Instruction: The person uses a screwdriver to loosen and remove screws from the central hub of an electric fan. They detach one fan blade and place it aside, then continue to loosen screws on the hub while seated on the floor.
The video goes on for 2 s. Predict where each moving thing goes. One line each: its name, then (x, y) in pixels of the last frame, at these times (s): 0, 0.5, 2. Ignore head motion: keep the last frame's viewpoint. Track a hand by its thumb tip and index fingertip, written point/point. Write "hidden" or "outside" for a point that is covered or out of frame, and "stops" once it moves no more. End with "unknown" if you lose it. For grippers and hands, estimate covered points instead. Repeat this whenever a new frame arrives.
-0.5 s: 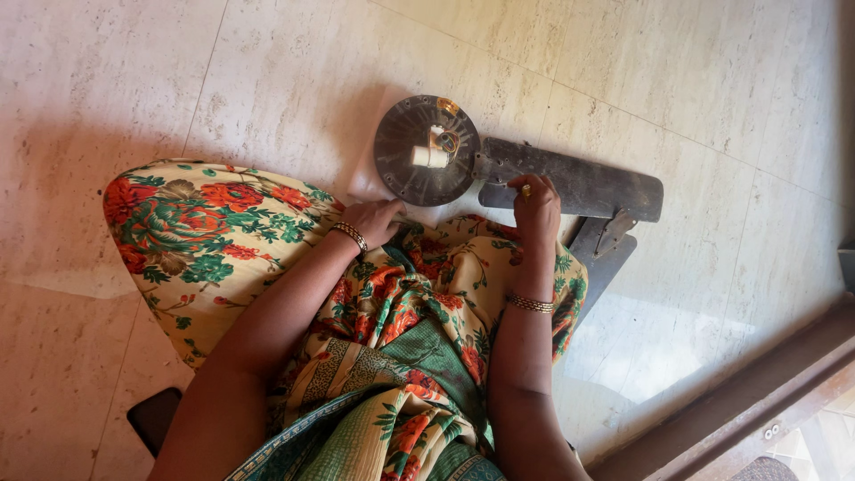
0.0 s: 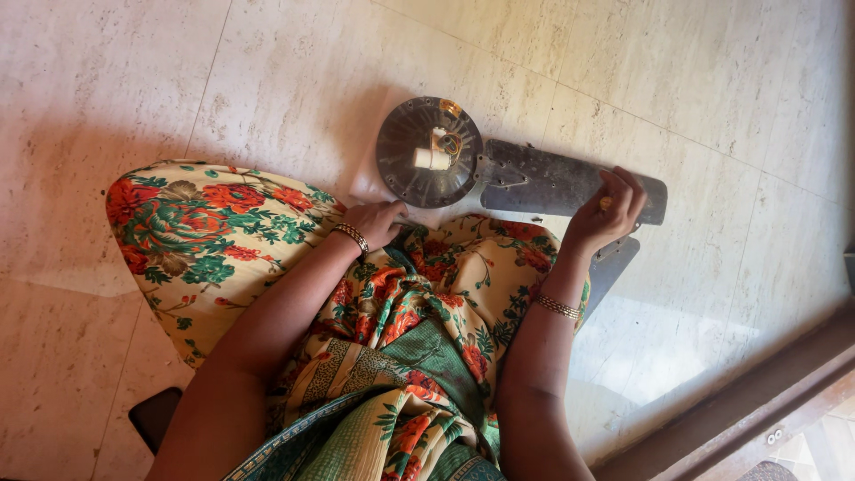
yellow-handled screwdriver: (605, 203) (551, 213) hidden
right hand: (607, 173)/(602, 173) (550, 214)/(546, 207) (516, 227)/(516, 140)

